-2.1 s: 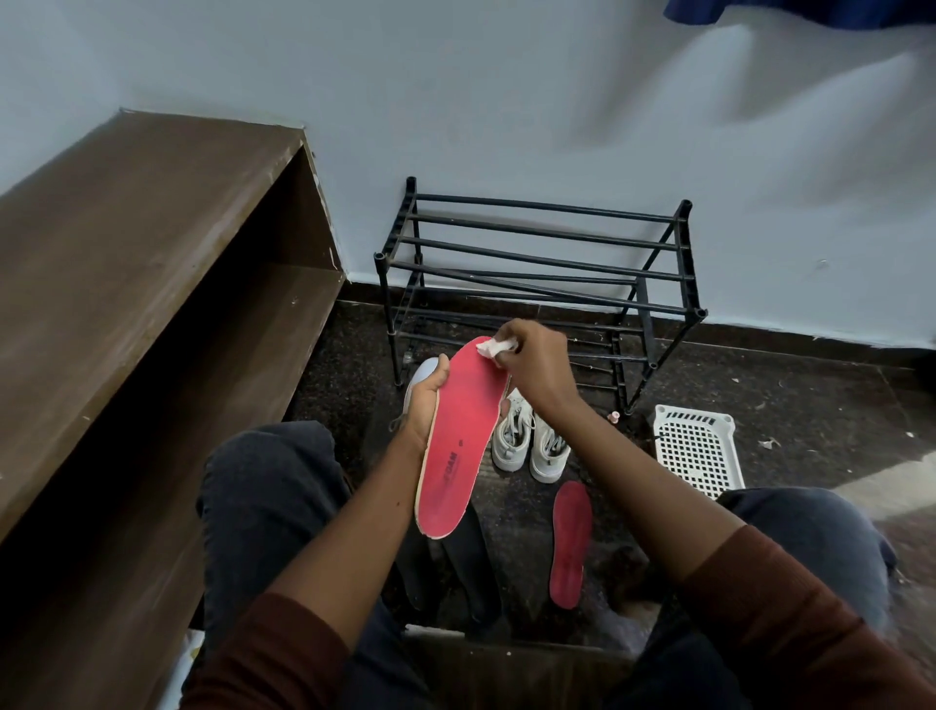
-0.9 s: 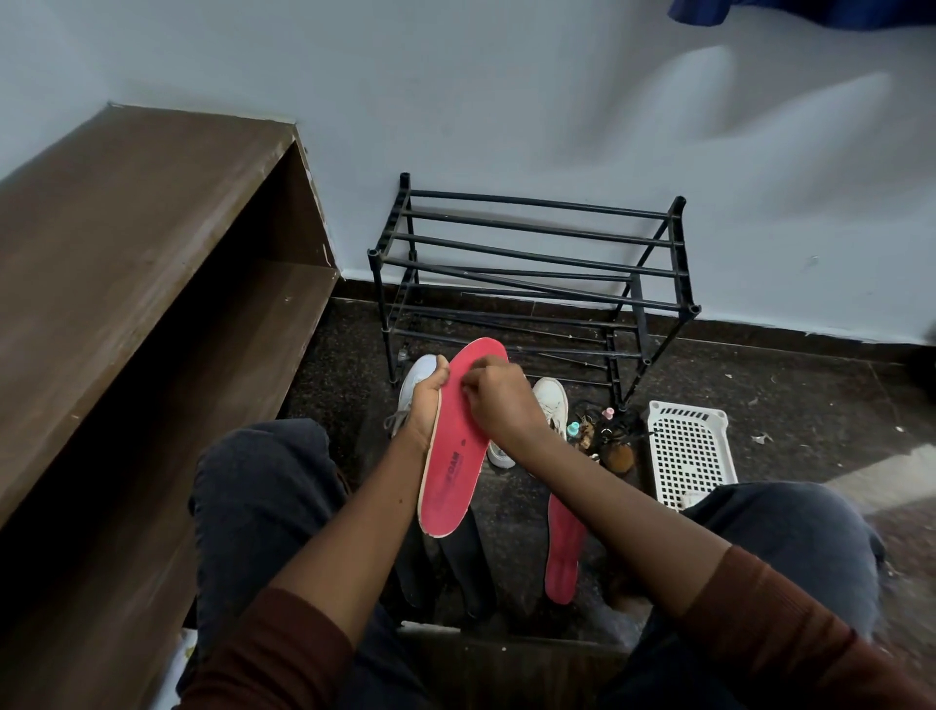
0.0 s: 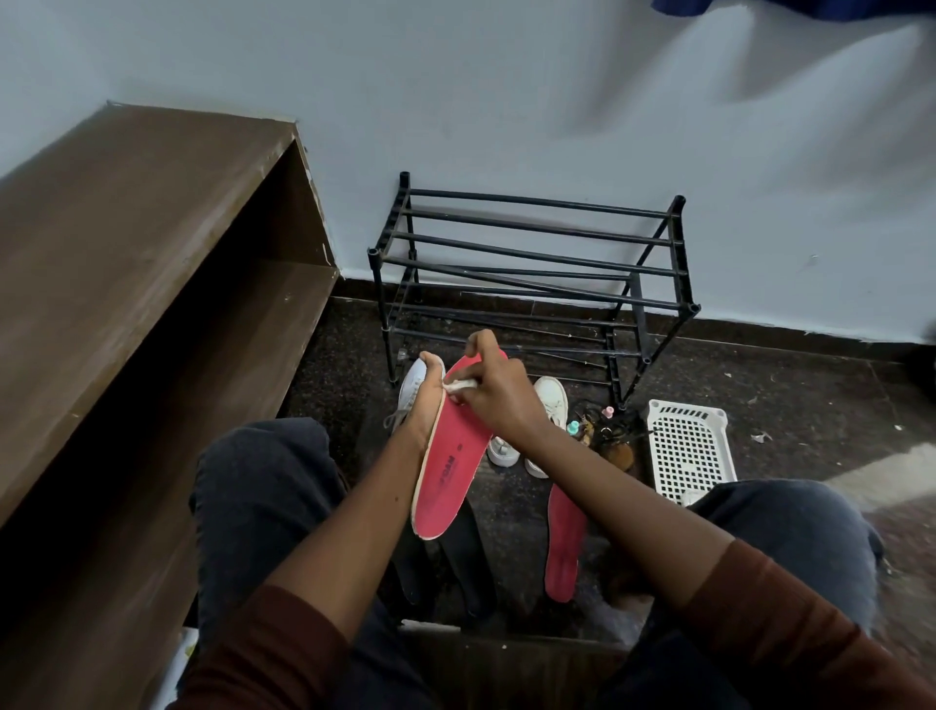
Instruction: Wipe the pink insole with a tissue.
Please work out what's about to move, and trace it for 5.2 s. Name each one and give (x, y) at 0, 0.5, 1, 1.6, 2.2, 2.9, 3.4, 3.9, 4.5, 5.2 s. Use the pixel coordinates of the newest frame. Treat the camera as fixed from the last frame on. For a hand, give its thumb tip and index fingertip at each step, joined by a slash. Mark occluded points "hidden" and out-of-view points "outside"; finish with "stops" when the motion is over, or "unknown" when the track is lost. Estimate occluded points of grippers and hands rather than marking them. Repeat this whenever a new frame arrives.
crumpled white tissue: (459, 385) (498, 347) (458, 389) (512, 342) (505, 344) (508, 341) (454, 390) (497, 358) (468, 393) (480, 403)
left hand: (431, 351)/(493, 370) (446, 353)/(508, 376) (432, 348)/(498, 361) (464, 360)/(500, 378) (462, 352)/(509, 369) (455, 347)/(505, 371) (429, 351)/(486, 359) (454, 348)/(506, 370) (443, 358)/(493, 371) (458, 354)/(498, 368)
right hand: (457, 390)/(470, 359) (503, 346)/(504, 327) (454, 402)/(469, 359) (514, 339)/(525, 320) (514, 345)/(515, 327) (521, 340)/(517, 331) (448, 400)/(452, 369) (499, 356)/(505, 341) (461, 402)/(466, 367) (479, 404)/(483, 376)

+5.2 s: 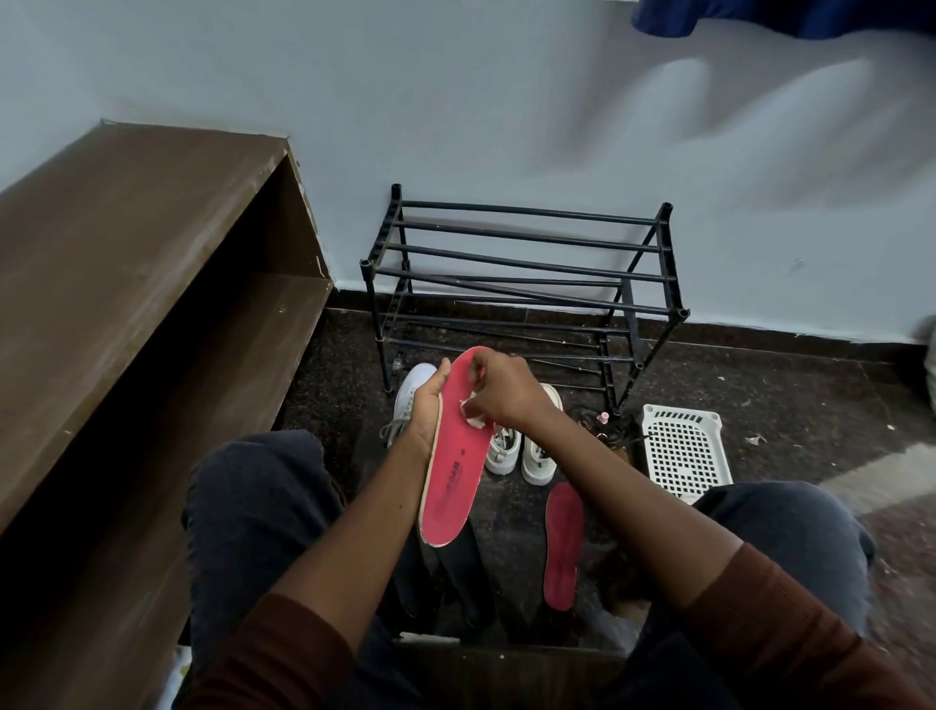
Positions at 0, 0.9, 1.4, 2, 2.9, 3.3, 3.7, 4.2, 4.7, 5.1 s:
pink insole: (458, 445) (462, 433) (463, 439) (469, 440) (471, 443) (468, 431) (464, 429) (461, 420) (446, 407) (444, 401)
crumpled white tissue: (472, 411) (493, 390) (478, 381) (496, 360) (470, 380) (483, 378) (461, 379) (478, 389) (461, 404) (468, 396)
left hand: (450, 363)/(489, 376) (451, 372)/(480, 381) (438, 356)/(488, 371) (445, 360)/(498, 376) (443, 355)/(489, 362) (436, 350)/(489, 361) (435, 347)/(489, 359) (426, 347)/(474, 362) (401, 337)/(447, 354) (395, 333)/(465, 358)
right hand: (471, 412)/(475, 384) (499, 387)/(503, 365) (478, 381)/(484, 361) (508, 354)/(508, 343) (474, 379)/(472, 360) (498, 367)/(493, 356) (463, 381)/(461, 362) (491, 384)/(487, 366) (459, 406)/(480, 378) (467, 401)/(464, 394)

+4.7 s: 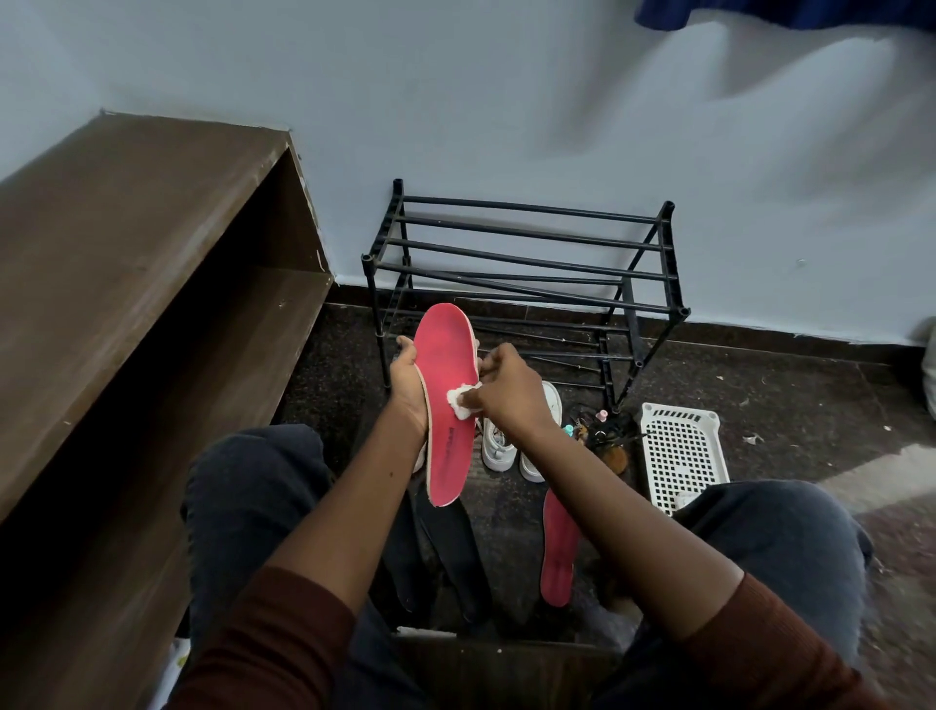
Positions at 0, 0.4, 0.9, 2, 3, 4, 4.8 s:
pink insole: (446, 403) (445, 396) (458, 377) (449, 371) (460, 362) (474, 390) (476, 409)
crumpled white tissue: (462, 400) (470, 392) (491, 346) (436, 395) (458, 359) (482, 352) (509, 341)
left hand: (403, 332)/(448, 350) (397, 328)/(466, 353) (433, 345)/(481, 354) (417, 349)/(464, 361) (427, 344)/(472, 352) (452, 357)/(493, 378) (455, 369)/(495, 392)
right hand: (461, 401)/(482, 374) (468, 397)/(465, 389) (499, 344)/(499, 334) (438, 399)/(422, 386) (466, 356)/(455, 351) (487, 355)/(490, 349) (520, 340)/(517, 337)

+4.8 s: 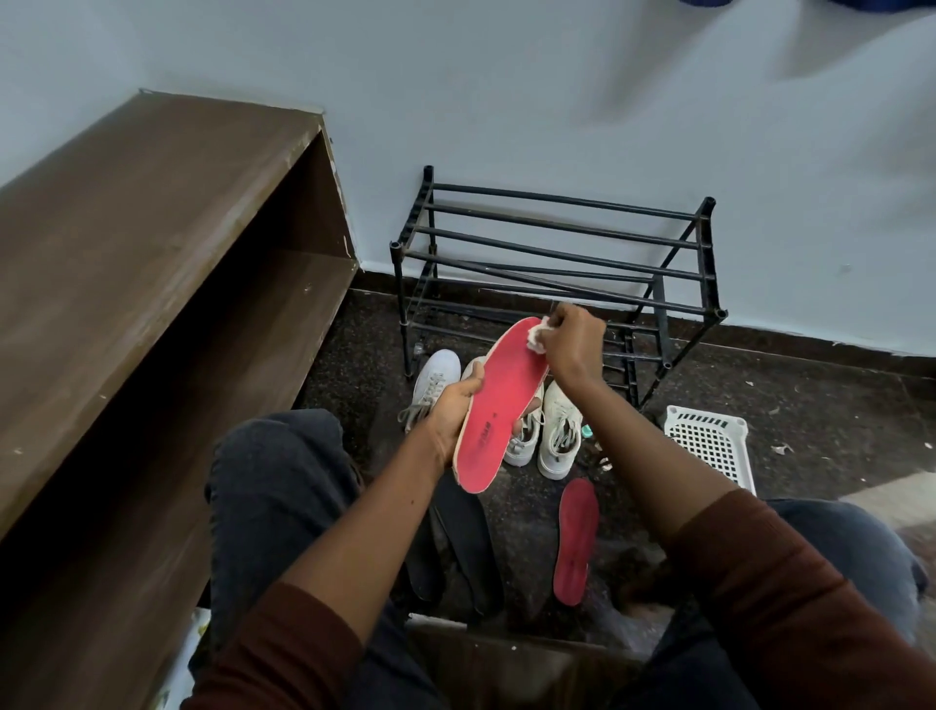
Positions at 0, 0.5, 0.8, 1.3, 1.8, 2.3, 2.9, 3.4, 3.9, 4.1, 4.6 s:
pink insole: (500, 404) (487, 398) (492, 413) (531, 481) (521, 535) stops
pink insole: (575, 540) (575, 540) (575, 540) (575, 540) (575, 540) (575, 540) (574, 538) (582, 500) (563, 395) (561, 376) (528, 358)
crumpled white tissue: (538, 337) (476, 436) (499, 437) (531, 509) (522, 562) (529, 556) (573, 573) (593, 525) (594, 406) (564, 367) (523, 427)
left hand: (482, 363)/(520, 387) (464, 369)/(500, 387) (485, 391)/(501, 395) (521, 480)/(525, 466) (508, 546)/(511, 531) (510, 525)/(503, 519) (559, 548)/(556, 534) (591, 488)/(598, 502) (576, 379)/(598, 386) (564, 359)/(596, 363) (536, 341)/(568, 349)
right hand: (549, 335)/(546, 333) (481, 443)/(493, 433) (507, 441)/(501, 418) (537, 512)/(526, 502) (532, 572)/(526, 569) (532, 554)/(526, 543) (576, 578)/(572, 571) (596, 523)/(581, 515) (597, 412)/(591, 397) (567, 371)/(557, 354) (542, 426)/(510, 419)

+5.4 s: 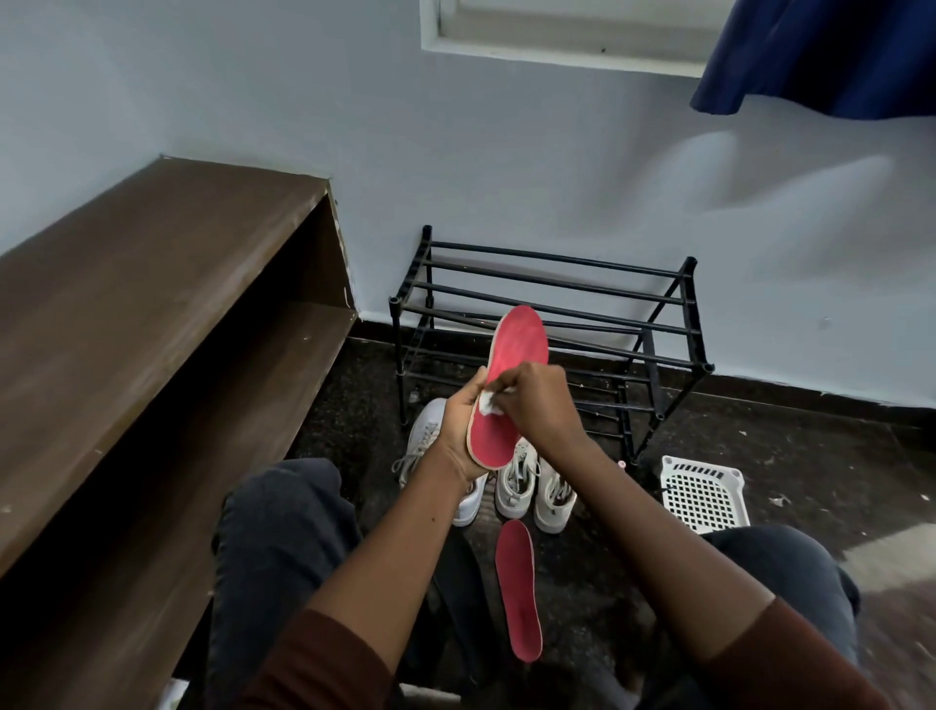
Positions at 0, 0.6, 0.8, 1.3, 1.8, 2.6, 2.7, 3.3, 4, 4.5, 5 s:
pink insole: (506, 386) (501, 390) (506, 386) (480, 387) (486, 373) (498, 383) (492, 391) (504, 406) (507, 415) (504, 406) (507, 404)
crumpled white tissue: (490, 401) (478, 427) (501, 385) (469, 452) (480, 415) (482, 422) (470, 443) (494, 415) (511, 403) (493, 453) (503, 433)
left hand: (505, 372)/(531, 379) (494, 370)/(525, 388) (507, 378)/(530, 374) (460, 366)/(509, 381) (492, 369)/(516, 366) (486, 374)/(524, 377) (483, 377)/(522, 388) (487, 394)/(527, 399) (488, 399)/(528, 407) stops
right hand: (500, 401)/(487, 392) (485, 421)/(472, 409) (507, 383)/(497, 377) (481, 454)/(467, 440) (500, 414)/(481, 409) (498, 417)/(481, 409) (487, 444)/(467, 441) (504, 413)/(491, 405) (522, 404)/(510, 395) (506, 448)/(493, 437) (513, 435)/(504, 429)

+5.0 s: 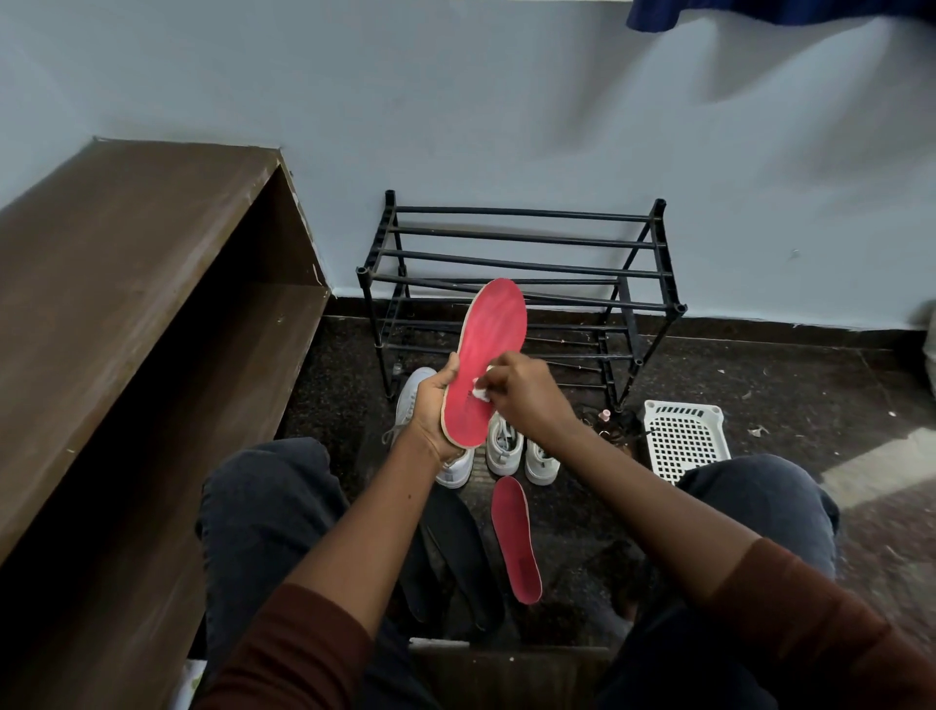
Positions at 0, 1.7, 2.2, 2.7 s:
pink insole: (481, 362) (468, 385) (473, 394) (477, 403)
crumpled white tissue: (481, 391) (504, 362) (478, 353) (466, 381)
right hand: (491, 392)/(482, 387) (509, 372)/(503, 362) (485, 348)/(477, 351) (465, 393)/(477, 361)

